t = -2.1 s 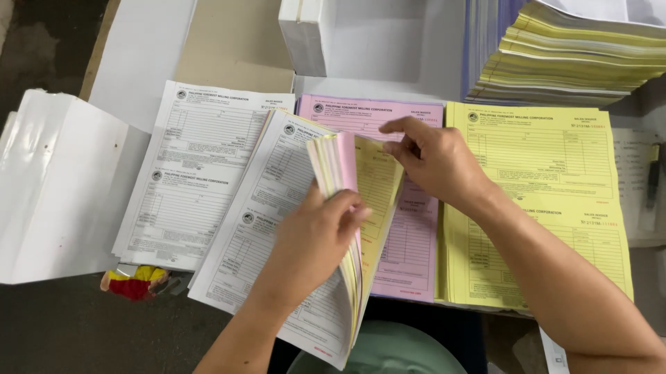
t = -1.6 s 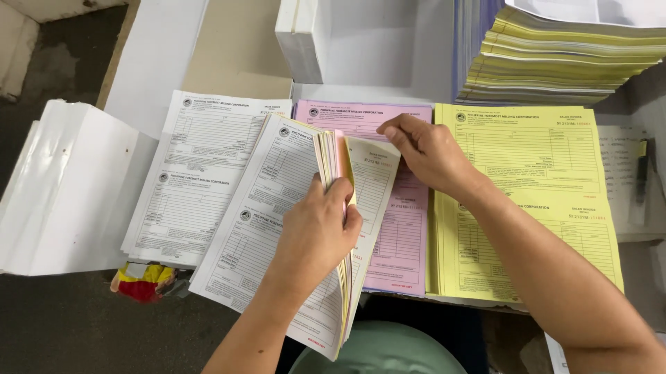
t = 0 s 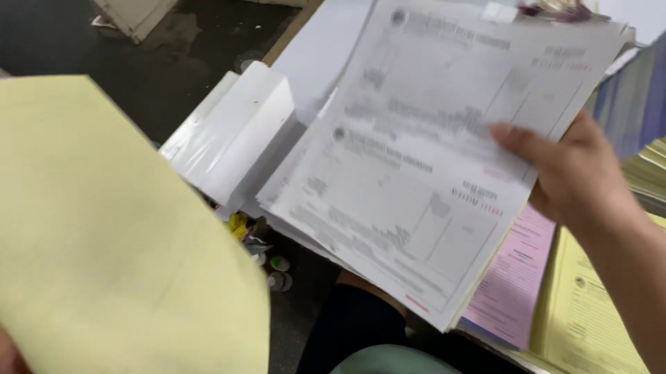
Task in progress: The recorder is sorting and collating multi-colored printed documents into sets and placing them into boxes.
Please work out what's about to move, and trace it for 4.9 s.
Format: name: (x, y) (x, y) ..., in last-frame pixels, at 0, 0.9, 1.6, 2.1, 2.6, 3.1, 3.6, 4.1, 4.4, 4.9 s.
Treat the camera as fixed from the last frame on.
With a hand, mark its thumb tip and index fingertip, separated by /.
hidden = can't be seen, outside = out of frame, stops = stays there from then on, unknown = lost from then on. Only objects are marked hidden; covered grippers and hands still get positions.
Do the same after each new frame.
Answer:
thick stack of collated multi-colored forms: (114, 244) (231, 203) (178, 232) hidden hidden (446, 239) (477, 238) (469, 259) (561, 215) (545, 202)
thin sheaf of forms with yellow back: (442, 156) hidden (608, 128) (585, 111) (561, 94) stops
left hand: (56, 283)/(33, 248) (234, 211)/(234, 195) (163, 213)/(160, 196) unknown

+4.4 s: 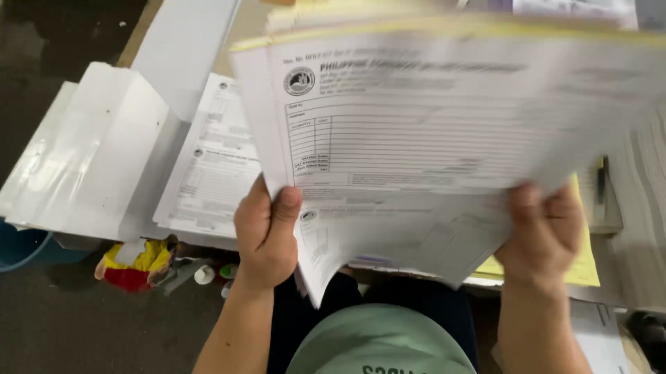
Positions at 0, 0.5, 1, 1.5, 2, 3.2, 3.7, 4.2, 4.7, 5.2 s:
thick stack of collated multi-colored forms: (416, 166) (408, 159) (476, 144) (463, 170) (427, 233) (417, 213) (457, 201) (461, 201) (425, 208) (412, 224)
left hand: (298, 200)/(303, 166) (378, 207)/(348, 157) (352, 196)/(340, 140) (356, 191)/(341, 148) (379, 164)/(407, 137) (343, 170)/(342, 157) (350, 209)/(345, 169) (361, 213)/(352, 165) (372, 182)/(354, 143) (381, 211)/(383, 166)
right hand: (520, 196)/(513, 178) (443, 219)/(473, 179) (487, 201)/(490, 185) (491, 220)/(498, 189) (560, 299)/(562, 227) (492, 214)/(495, 193) (537, 248)/(539, 212) (520, 237)/(552, 211) (466, 195)/(487, 172) (450, 226)/(467, 180)

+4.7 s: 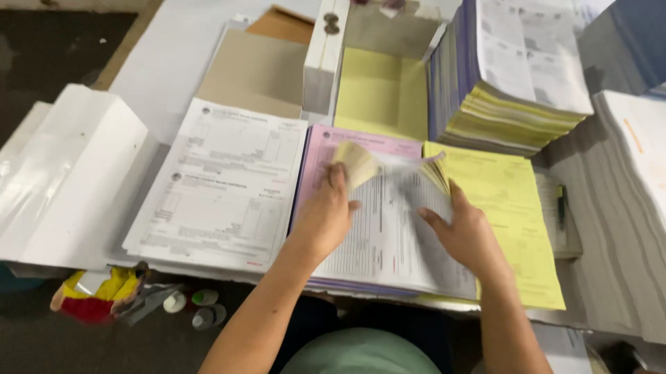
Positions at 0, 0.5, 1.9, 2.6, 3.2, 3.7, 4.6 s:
thick stack of collated multi-colored forms: (401, 223) (389, 239) (428, 214) (425, 203) (429, 202) (387, 218) (421, 208)
left hand: (350, 200)/(332, 163) (359, 228)/(359, 185) (342, 241)/(319, 181) (336, 222)/(315, 173) (342, 221)/(319, 171) (357, 194)/(336, 159) (319, 239)/(322, 197)
right hand: (438, 210)/(455, 188) (424, 240)/(437, 196) (503, 267)/(564, 195) (498, 222)/(529, 190) (474, 218)/(501, 197) (417, 207)/(448, 175) (482, 275)/(531, 200)

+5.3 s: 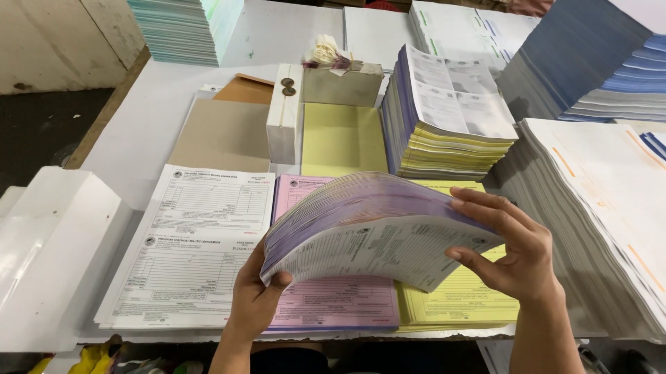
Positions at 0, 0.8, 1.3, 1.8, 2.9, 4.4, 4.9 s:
thick stack of collated multi-colored forms: (375, 229) (408, 210) (390, 213) (374, 252) (362, 227) (315, 244) (336, 264)
left hand: (287, 276)/(280, 232) (305, 259)/(294, 217) (291, 267)/(295, 229) (333, 306)/(306, 255) (269, 288)/(269, 264) (265, 240)/(241, 217) (295, 283)/(286, 235)
right hand: (446, 254)/(461, 201) (452, 239)/(463, 224) (444, 245)/(449, 222) (405, 292)/(406, 284) (426, 266)/(420, 262) (361, 241)/(379, 211) (369, 267)/(373, 221)

